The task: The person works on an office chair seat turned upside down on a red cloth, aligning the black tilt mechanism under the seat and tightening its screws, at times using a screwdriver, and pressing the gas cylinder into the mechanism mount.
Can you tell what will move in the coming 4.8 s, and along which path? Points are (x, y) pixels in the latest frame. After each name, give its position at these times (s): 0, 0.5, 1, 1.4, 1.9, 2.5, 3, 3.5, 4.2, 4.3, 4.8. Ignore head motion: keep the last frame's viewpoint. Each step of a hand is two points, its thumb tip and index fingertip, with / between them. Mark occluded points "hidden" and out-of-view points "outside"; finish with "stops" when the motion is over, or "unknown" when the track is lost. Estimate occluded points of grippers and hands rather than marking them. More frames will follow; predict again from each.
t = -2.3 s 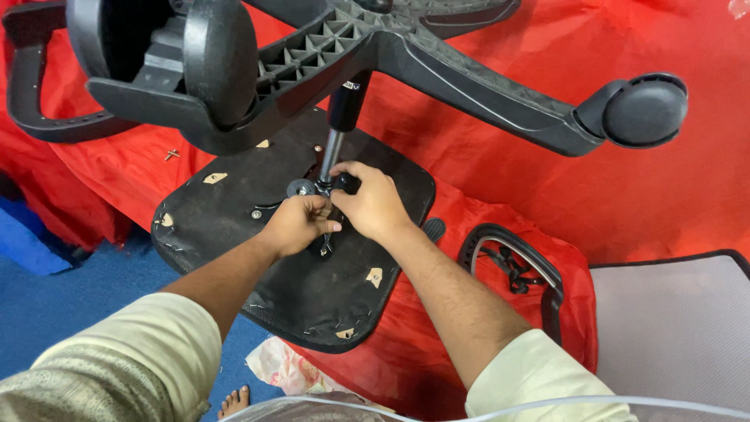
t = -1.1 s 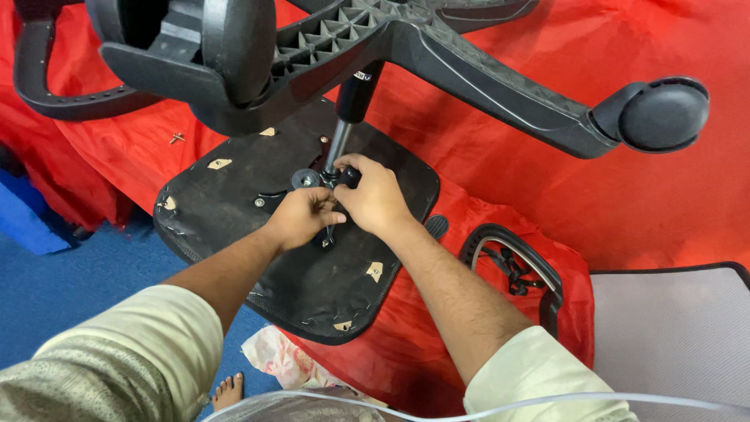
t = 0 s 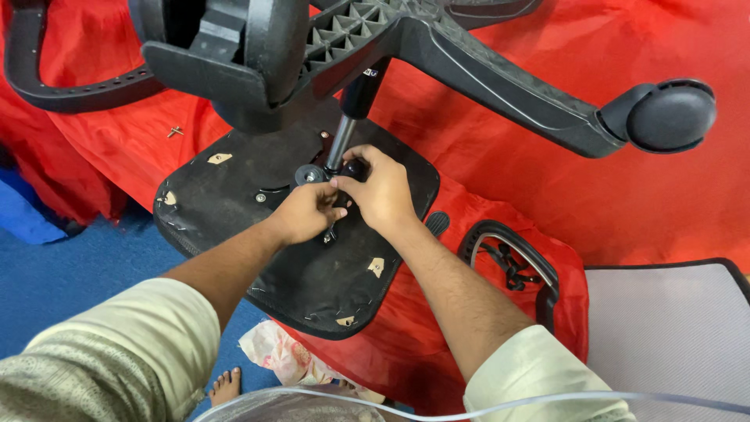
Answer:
left hand: (344, 216)/(337, 210) (343, 214)/(335, 205) (339, 211)/(331, 202) (345, 210)/(335, 200) (345, 210)/(326, 204) (305, 238)/(327, 220) (308, 250)/(329, 228) (311, 258)/(329, 231) (310, 265)/(329, 234) stops

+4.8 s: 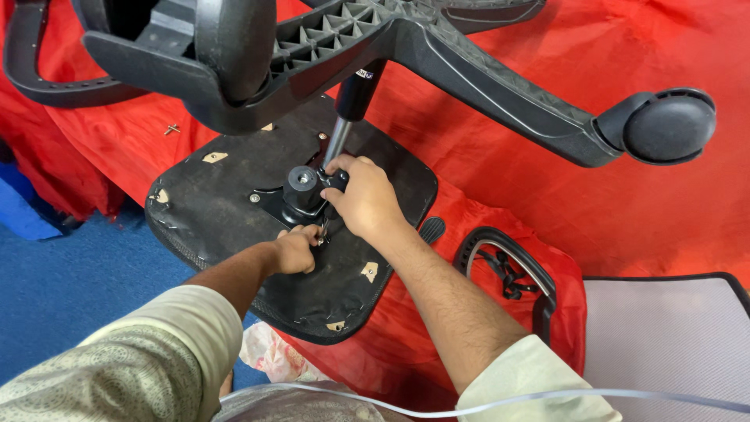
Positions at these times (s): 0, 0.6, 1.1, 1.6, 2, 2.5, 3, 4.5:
left hand: (307, 268)/(325, 237) (308, 265)/(323, 240) (307, 267)/(320, 238) (306, 268)/(320, 237) (308, 266)/(321, 240) (310, 267)/(320, 239) (306, 271)/(326, 240) (312, 243)/(322, 245)

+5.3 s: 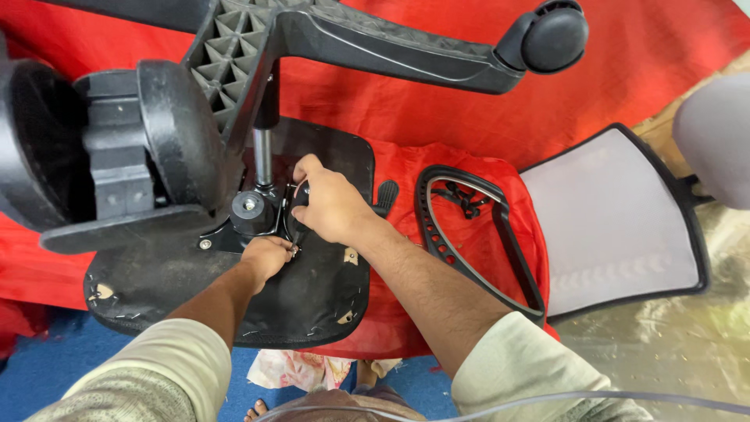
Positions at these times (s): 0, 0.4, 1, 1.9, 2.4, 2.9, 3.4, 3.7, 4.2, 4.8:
black-handled screwdriver: (299, 205) (301, 208) (299, 211) (301, 208) (300, 215) (302, 212) (301, 218) (306, 220) stops
left hand: (289, 257)/(296, 251) (295, 252)/(300, 245) (296, 255)/(302, 252) (299, 254)/(298, 250) (305, 253)/(301, 251) (297, 258)/(303, 253) (296, 257)/(298, 252) (298, 256)/(303, 248) (286, 254)/(300, 253) (290, 266)/(300, 248)
right hand: (297, 213)/(301, 183) (292, 205)/(305, 183) (288, 214)/(292, 195) (291, 213)/(296, 177) (298, 212)/(308, 179) (297, 219)/(305, 184) (297, 224)/(294, 192) (296, 224)/(295, 197) (299, 222)/(305, 197) (296, 219)/(309, 191)

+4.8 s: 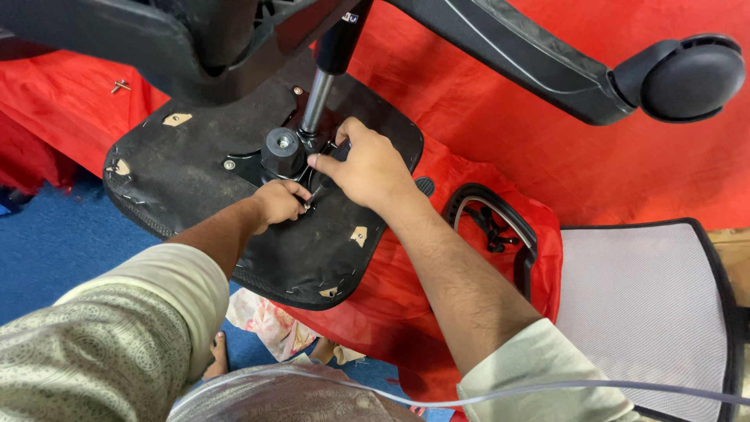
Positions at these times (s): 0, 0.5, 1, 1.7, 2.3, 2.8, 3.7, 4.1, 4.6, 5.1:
right hand: (319, 163)/(342, 142) (324, 171)/(326, 142) (318, 162)/(330, 128) (331, 174)/(328, 144) (337, 173)/(342, 137) (329, 156)/(345, 142) (328, 177)/(334, 145) (322, 154)/(339, 148) (320, 169)/(344, 145) (343, 180)/(347, 154)

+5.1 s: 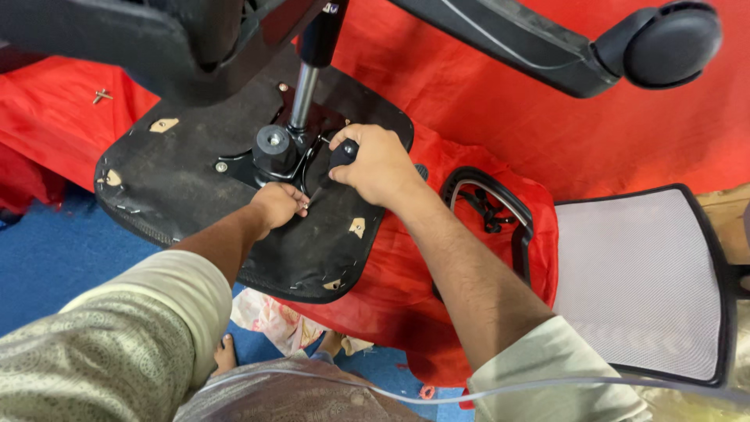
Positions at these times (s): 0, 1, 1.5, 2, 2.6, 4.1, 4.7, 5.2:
black-handled screwdriver: (332, 168) (344, 180) (336, 175) (338, 175) (354, 176) (440, 268) (416, 208) (317, 184)
left hand: (298, 205)/(309, 206) (302, 202)/(311, 205) (303, 206)/(313, 203) (305, 209)/(314, 202) (302, 198)/(305, 199) (394, 240)/(396, 229) (399, 239)/(400, 241) (291, 214)/(297, 211)
right hand: (335, 175)/(337, 148) (348, 171)/(362, 172) (341, 180)/(342, 155) (342, 177)/(344, 146) (360, 179)/(366, 158) (454, 222)/(455, 220) (429, 185)/(438, 163) (332, 157)/(334, 152)

